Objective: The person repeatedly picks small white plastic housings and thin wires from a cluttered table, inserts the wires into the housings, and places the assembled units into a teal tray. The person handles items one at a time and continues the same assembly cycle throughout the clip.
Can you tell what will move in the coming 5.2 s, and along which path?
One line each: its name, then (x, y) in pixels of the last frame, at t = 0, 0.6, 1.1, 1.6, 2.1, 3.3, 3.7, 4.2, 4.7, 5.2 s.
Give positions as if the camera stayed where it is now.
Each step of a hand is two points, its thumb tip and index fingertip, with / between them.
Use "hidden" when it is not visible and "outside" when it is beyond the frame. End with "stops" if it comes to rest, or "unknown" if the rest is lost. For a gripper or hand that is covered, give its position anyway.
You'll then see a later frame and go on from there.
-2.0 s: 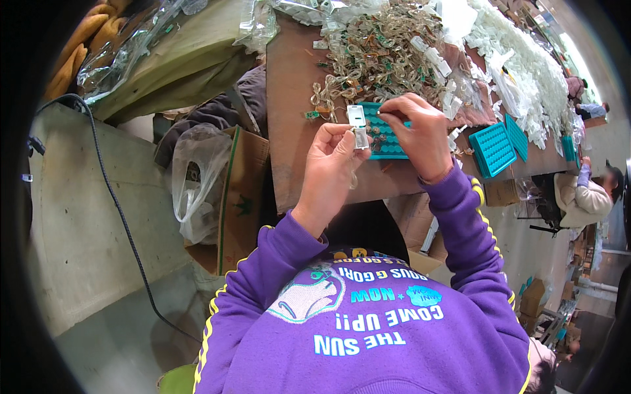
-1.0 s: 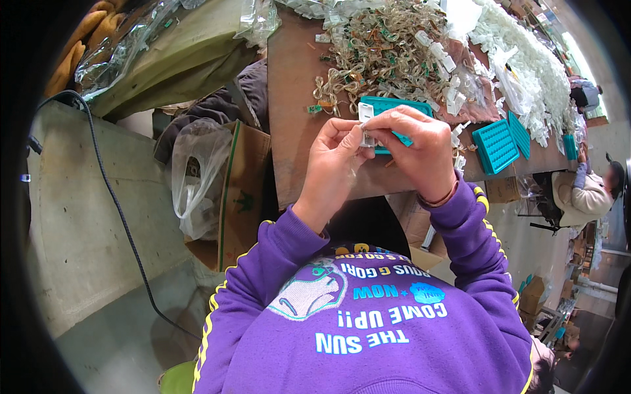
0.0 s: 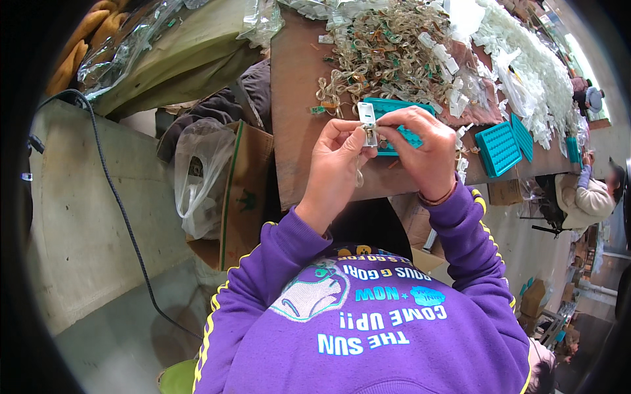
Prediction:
white plastic housing with LED wire: (368, 125) (366, 122) (385, 151) (384, 155) (385, 157) (364, 143) (371, 142) (377, 142) (386, 150) (383, 146)
left hand: (354, 128)/(358, 126) (353, 128)/(357, 126) (373, 141)/(385, 136) (366, 144)/(393, 141) (366, 152)/(388, 142) (351, 145)/(357, 133) (352, 137)/(364, 127) (362, 134)/(375, 126) (376, 143)/(384, 132) (372, 141)/(382, 129)
right hand: (382, 131)/(386, 121) (375, 143)/(373, 123) (393, 144)/(394, 137) (391, 169)/(391, 146) (388, 175)/(392, 151) (497, 96)/(494, 94) (489, 96)/(487, 97) (394, 139)/(384, 123) (396, 147)/(375, 132) (399, 143)/(401, 132)

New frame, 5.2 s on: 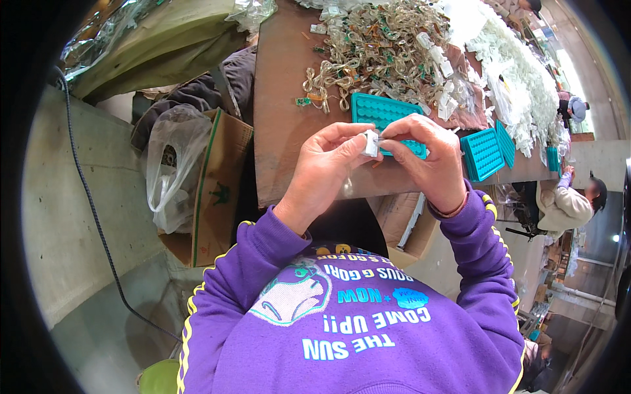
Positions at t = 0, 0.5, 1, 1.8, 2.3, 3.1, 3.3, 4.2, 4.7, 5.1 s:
white plastic housing with LED wire: (371, 144) (373, 147) (367, 155) (369, 154) (360, 148) (366, 145) (365, 147) (362, 151) (352, 148) hidden
left hand: (360, 138)/(370, 126) (361, 139)/(374, 131) (362, 138)/(367, 138) (363, 138)/(366, 140) (349, 130)/(359, 134) (354, 134)/(367, 129) (351, 138)/(366, 129) (353, 140)/(365, 138) (334, 138)/(349, 134) (375, 16)/outside
right hand: (387, 142)/(392, 132) (388, 135)/(390, 135) (390, 137)/(375, 134) (385, 140)/(380, 140) (403, 135)/(406, 133) (389, 141)/(391, 138) (385, 146)/(387, 141) (375, 148)/(380, 146) (365, 147)/(368, 144) (399, 160)/(407, 149)

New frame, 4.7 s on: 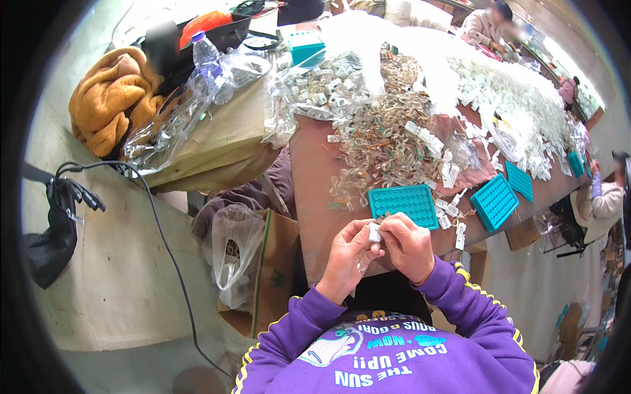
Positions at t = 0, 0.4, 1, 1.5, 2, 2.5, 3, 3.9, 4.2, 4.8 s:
white hinged plastic housing: (431, 142) (431, 142) (428, 116) (345, 229) (338, 219) (392, 238) (362, 246) (368, 254) (370, 256) (352, 249)
coiled thin wire with circuit board: hidden hidden hidden (454, 217) (461, 203) (459, 223) (409, 254) (398, 254) (388, 252) (370, 247)
left hand: (360, 229)/(371, 223) (366, 124)/(355, 89) (413, 125)/(403, 114) (332, 242)/(336, 226) (331, 232)/(336, 210) (394, 244)/(403, 235) (381, 250)/(380, 239) (382, 256)/(380, 247) (388, 256)/(385, 247) (345, 247)/(357, 229)
right hand: (383, 232)/(383, 229) (411, 235)/(415, 225) (437, 241)/(437, 238) (473, 216)/(466, 208) (469, 208)/(468, 205) (447, 235)/(450, 225) (431, 240)/(407, 233) (410, 265)/(409, 256) (407, 260)/(406, 252) (378, 255)/(379, 249)

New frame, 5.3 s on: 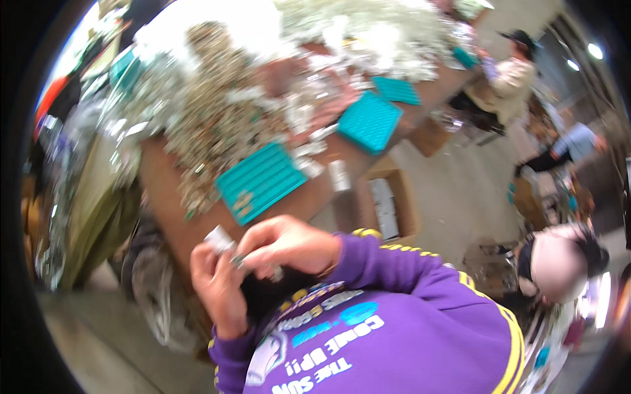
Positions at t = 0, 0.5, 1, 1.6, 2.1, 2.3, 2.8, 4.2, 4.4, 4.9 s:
white hinged plastic housing: (221, 241) (234, 241) (253, 249) (236, 235) (233, 235) (232, 233) (219, 213) (227, 210) stops
coiled thin wire with circuit board: (240, 262) (275, 263) (286, 282) (269, 260) (264, 266) (257, 264) hidden hidden hidden hidden
left hand: (225, 251)/(218, 247) (238, 253)/(230, 246) (262, 265)/(250, 255) (246, 246)/(235, 245) (231, 244)/(231, 243) (221, 240)/(230, 236) (212, 221)/(216, 219) (219, 221)/(222, 212) stops
right hand: (247, 259)/(240, 261) (257, 245)/(249, 247) (266, 263)/(266, 255) (265, 249)/(261, 243) (256, 254)/(258, 251) (254, 248)/(253, 243) (259, 193)/(256, 186) (252, 198)/(247, 193) (238, 214)/(228, 210) (234, 215)/(224, 211)

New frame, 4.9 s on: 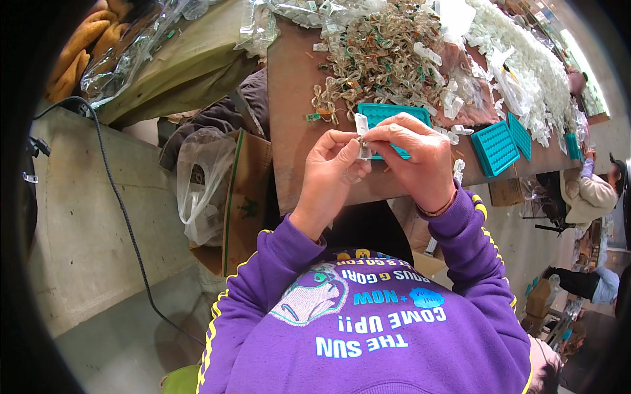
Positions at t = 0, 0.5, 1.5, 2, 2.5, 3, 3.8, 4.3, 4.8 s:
white hinged plastic housing: (363, 137) (353, 130) (355, 132) (361, 135) (355, 134) (356, 136) (359, 145) (350, 134) (353, 144)
left hand: (349, 138)/(354, 138) (339, 134)/(346, 131) (340, 135)/(348, 132) (351, 139)/(353, 137) (341, 140)/(350, 134) (338, 130)/(352, 123) (353, 148)/(359, 135) (335, 136)/(345, 123) (335, 145)/(346, 129)
right hand: (374, 145)/(371, 135) (388, 122)/(383, 109) (378, 133)/(377, 126) (370, 143)/(369, 135) (367, 133)/(367, 117) (362, 133)/(363, 119) (366, 155)/(361, 139) (402, 116)/(404, 81) (465, 108)/(451, 98)

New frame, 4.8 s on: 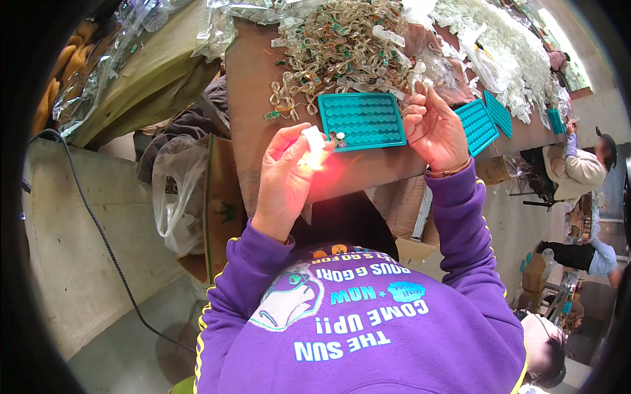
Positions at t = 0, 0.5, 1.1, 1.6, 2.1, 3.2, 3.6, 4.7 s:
white hinged plastic housing: (314, 139) (297, 139) (290, 137) (283, 145) (297, 144) (312, 140) (326, 149) (321, 175)
coiled thin wire with circuit board: (317, 161) (296, 160) (295, 159) (292, 163) (304, 162) hidden hidden (315, 211)
left hand: (295, 142)/(306, 124) (279, 144)/(287, 125) (270, 142)/(280, 122) (267, 147)/(276, 129) (278, 146)/(290, 128) (291, 139)/(303, 125) (310, 149)/(318, 138) (314, 185)/(315, 165)
right hand: (434, 89)/(417, 80) (428, 98)/(419, 93) (459, 123)/(449, 119) (443, 154)/(423, 167) (388, 130)/(389, 119) (377, 192)/(371, 182) (364, 179)/(362, 172) (328, 209)/(325, 204)

